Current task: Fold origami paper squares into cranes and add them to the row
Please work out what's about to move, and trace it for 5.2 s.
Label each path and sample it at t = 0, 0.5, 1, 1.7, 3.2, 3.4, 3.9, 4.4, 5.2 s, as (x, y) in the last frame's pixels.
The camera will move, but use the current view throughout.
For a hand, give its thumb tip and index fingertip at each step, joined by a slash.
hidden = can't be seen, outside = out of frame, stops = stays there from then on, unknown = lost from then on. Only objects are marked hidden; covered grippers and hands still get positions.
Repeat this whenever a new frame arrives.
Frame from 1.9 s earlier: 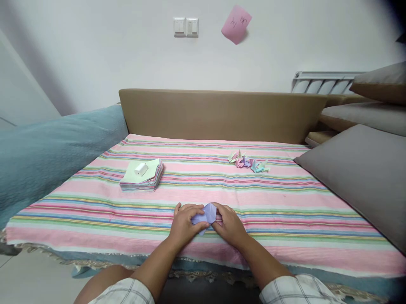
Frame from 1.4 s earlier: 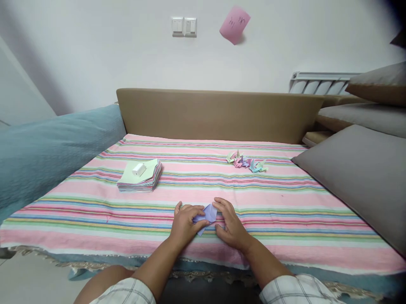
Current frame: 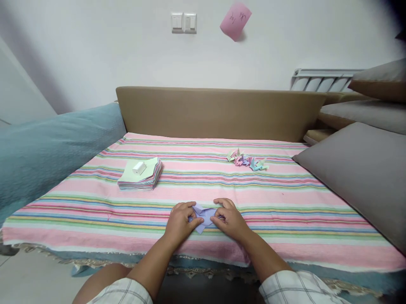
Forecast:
left hand: (201, 220)/(196, 221) (200, 220)/(195, 221) (196, 220)/(192, 223) (196, 219)/(199, 199) (214, 243)/(214, 224) (213, 242)/(214, 223) (214, 246)/(213, 224) stops
right hand: (213, 218)/(216, 221) (212, 219)/(217, 220) (212, 217)/(216, 218) (217, 216)/(216, 217) (219, 215)/(220, 217) (219, 215)/(221, 217) (219, 215)/(221, 217) (221, 214)/(223, 214) (219, 216)/(218, 196)

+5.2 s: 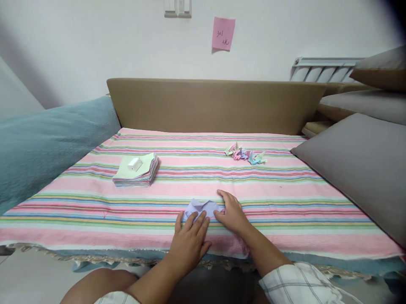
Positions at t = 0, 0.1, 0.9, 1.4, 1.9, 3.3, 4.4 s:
right hand: (217, 211)/(216, 191) (220, 210)/(217, 192) (218, 209)/(220, 212) (212, 221)/(204, 219) (205, 222)/(201, 221) (205, 222)/(196, 219) (204, 221)/(200, 221)

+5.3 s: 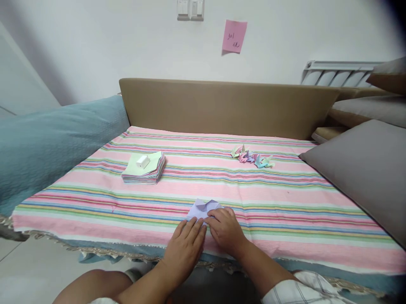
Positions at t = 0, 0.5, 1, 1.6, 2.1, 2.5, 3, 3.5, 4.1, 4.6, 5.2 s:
left hand: (203, 242)/(208, 227) (201, 241)/(205, 227) (196, 235)/(197, 223) (205, 242)/(210, 227) (209, 244)/(213, 221) stops
right hand: (210, 223)/(204, 222) (211, 223)/(206, 223) (212, 223)/(206, 223) (213, 221)/(210, 224) (218, 221)/(212, 219) (225, 220)/(218, 216) (233, 213)/(227, 207) (218, 223)/(210, 217) (230, 216)/(223, 214) (229, 211)/(221, 206) (217, 206)/(219, 212)

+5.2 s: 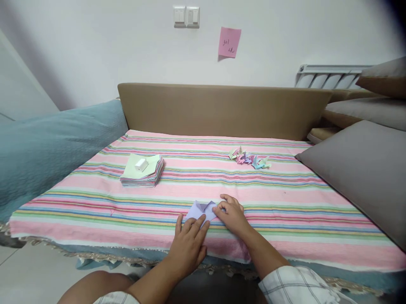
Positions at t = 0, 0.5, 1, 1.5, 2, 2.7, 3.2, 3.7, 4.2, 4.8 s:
left hand: (208, 246)/(211, 223) (208, 246)/(210, 221) (208, 247)/(211, 221) (207, 247)/(212, 222) (208, 246)/(214, 218) (208, 247)/(213, 219) (208, 248)/(214, 220) (213, 247)/(214, 216) (216, 246)/(216, 217) (215, 244)/(216, 217)
right hand: (215, 208)/(217, 213) (215, 209)/(216, 214) (212, 210)/(214, 215) (212, 211)/(214, 215) (213, 214)/(217, 216) (223, 216)/(220, 211) (232, 210)/(225, 208) (225, 218)/(220, 215) (219, 205)/(218, 207) (218, 206)/(218, 209)

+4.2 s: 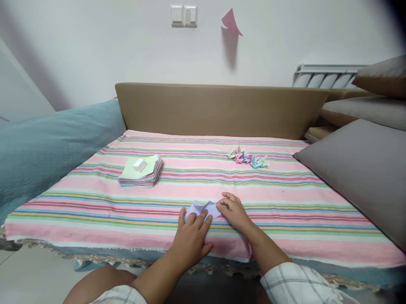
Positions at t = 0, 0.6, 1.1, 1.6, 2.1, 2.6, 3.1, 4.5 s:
left hand: (215, 246)/(215, 217) (214, 244)/(215, 217) (214, 244)/(216, 217) (214, 244)/(216, 218) (214, 246)/(216, 218) (214, 246)/(216, 218) (214, 246)/(216, 218) (202, 238)/(199, 220)
right hand: (218, 205)/(216, 206) (217, 206)/(216, 208) (216, 206)/(216, 208) (226, 217)/(213, 214) (227, 216)/(217, 218) (237, 210)/(229, 214) (229, 213)/(220, 217) (221, 222)/(211, 223)

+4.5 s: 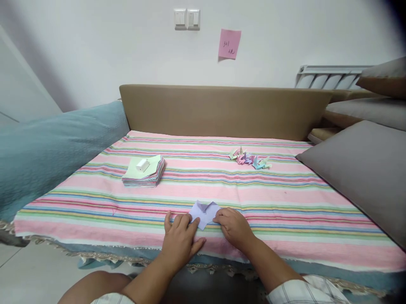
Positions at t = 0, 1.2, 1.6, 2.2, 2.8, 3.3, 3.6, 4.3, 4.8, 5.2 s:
left hand: (204, 237)/(200, 220) (198, 222)/(204, 215) (199, 220)/(202, 215) (194, 212)/(200, 217) (206, 235)/(203, 229) (198, 222)/(198, 222) (198, 226)/(197, 222) (196, 218)/(195, 219) (195, 222)/(190, 225) (195, 219)/(190, 225)
right hand: (222, 221)/(212, 223) (222, 215)/(218, 213) (214, 230)/(207, 220) (220, 220)/(213, 202) (219, 216)/(209, 217) (217, 218)/(213, 216) (214, 218)/(212, 220) (213, 217)/(214, 218) stops

